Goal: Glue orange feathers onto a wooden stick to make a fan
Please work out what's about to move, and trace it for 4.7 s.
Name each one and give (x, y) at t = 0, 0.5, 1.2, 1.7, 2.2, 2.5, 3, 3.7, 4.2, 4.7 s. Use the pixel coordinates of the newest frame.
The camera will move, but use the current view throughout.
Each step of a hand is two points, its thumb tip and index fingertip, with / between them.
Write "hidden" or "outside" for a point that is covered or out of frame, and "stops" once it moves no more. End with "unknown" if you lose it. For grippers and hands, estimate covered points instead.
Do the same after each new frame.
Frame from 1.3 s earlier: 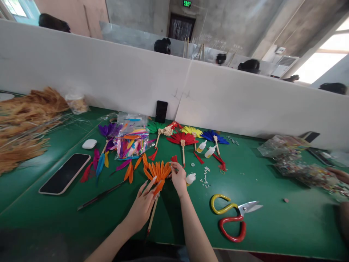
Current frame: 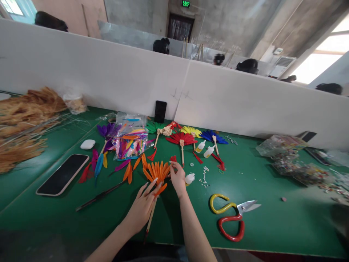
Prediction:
orange feather: (161, 189) (162, 190) (137, 175) (158, 185) (167, 180) (159, 177) (141, 180) (151, 176) stops
left hand: (154, 198)/(164, 188) (155, 198)/(164, 186) (140, 188)/(145, 179) (153, 196)/(158, 199) (160, 200)/(164, 198) (152, 183)/(150, 191) (140, 172)/(136, 181) (152, 168)/(147, 177) stops
right hand: (172, 166)/(170, 162) (174, 164)/(174, 157) (173, 165)/(174, 157) (161, 198)/(162, 187) (161, 186)/(157, 188) (159, 187)/(158, 192) (162, 195)/(158, 195) (151, 217)/(157, 193) (151, 217)/(156, 192) (151, 213)/(163, 185)

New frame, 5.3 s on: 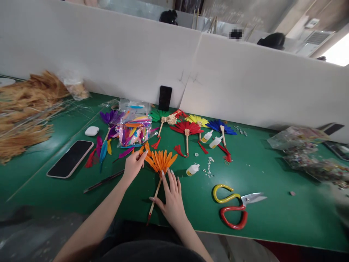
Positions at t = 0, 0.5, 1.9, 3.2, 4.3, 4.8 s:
orange feather: (151, 162) (150, 160) (150, 161) (151, 163) (153, 165) (155, 182)
left hand: (148, 153)/(142, 162) (147, 153)/(141, 162) (148, 153)/(141, 163) (146, 153)/(144, 155) (149, 157)/(147, 162) (151, 165)/(149, 172)

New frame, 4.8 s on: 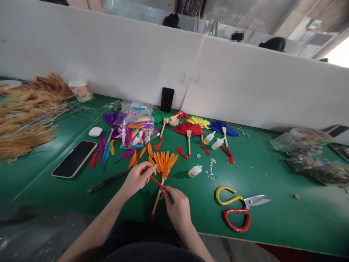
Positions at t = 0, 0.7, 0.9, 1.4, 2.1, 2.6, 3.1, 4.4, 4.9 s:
orange feather: (158, 183) (147, 194) stops
left hand: (154, 165)/(151, 173) (152, 159)/(148, 164) (151, 158)/(147, 162) (158, 152)/(153, 157) (154, 155)/(150, 159) (161, 150)/(157, 154) (162, 152)/(155, 156) (172, 152)/(166, 153) (174, 150)/(168, 152)
right hand: (165, 191)/(161, 190) (156, 199)/(152, 199) stops

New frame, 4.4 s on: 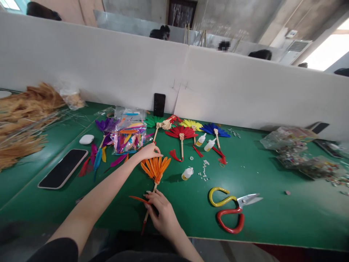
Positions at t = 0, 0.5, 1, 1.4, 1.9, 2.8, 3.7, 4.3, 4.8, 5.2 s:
orange feather: (138, 199) (138, 199) (170, 184) (164, 186) (175, 184) (184, 168) (175, 163) (169, 163) (170, 167) (170, 169)
left hand: (165, 156)/(159, 157) (167, 154)/(162, 156) (159, 167)/(157, 172) (159, 188)/(156, 194) (146, 179)/(150, 182) (122, 157)/(156, 153) (122, 172)/(153, 157) (141, 202)/(152, 163) (123, 185)/(144, 157) (112, 160)/(140, 148)
right hand: (148, 206)/(143, 205) (148, 206)/(143, 205) (171, 192)/(166, 200) (165, 197)/(162, 208) (174, 196)/(170, 207) (171, 177)/(168, 172) (168, 166)/(167, 174) (164, 170)/(161, 174) (164, 172)/(162, 176) (163, 174)/(160, 175)

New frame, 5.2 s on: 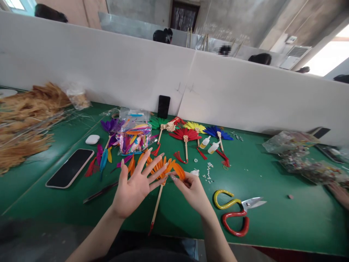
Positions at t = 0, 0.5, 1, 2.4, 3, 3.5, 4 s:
orange feather: (179, 170) (180, 170) (176, 176) (199, 186) (194, 185) stops
left hand: (124, 160)/(150, 149) (128, 159)/(155, 149) (127, 160)/(156, 151) (122, 160)/(149, 144) (88, 173)/(141, 144) (92, 173)/(140, 146) (104, 171)/(148, 147)
right hand: (173, 176)/(168, 177) (173, 176)/(168, 176) (171, 182)/(167, 183) (179, 190)/(174, 191) (178, 192)/(173, 191) (178, 191)/(172, 192) (180, 192)/(173, 189)

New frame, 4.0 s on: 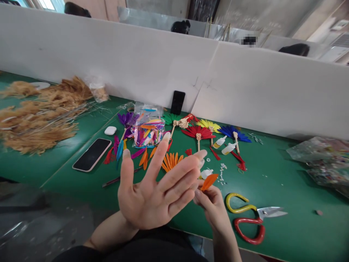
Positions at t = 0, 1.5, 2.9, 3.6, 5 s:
orange feather: (209, 182) (208, 175) (191, 177) (169, 174) (149, 173)
left hand: (127, 159)/(168, 140) (191, 176)/(194, 178) (114, 191)/(106, 193) (173, 164)/(185, 168) (155, 166)/(163, 168)
right hand: (194, 189)/(187, 185) (191, 178)/(187, 170) (190, 183)/(181, 192) (190, 180)/(185, 187) (202, 190)/(205, 200)

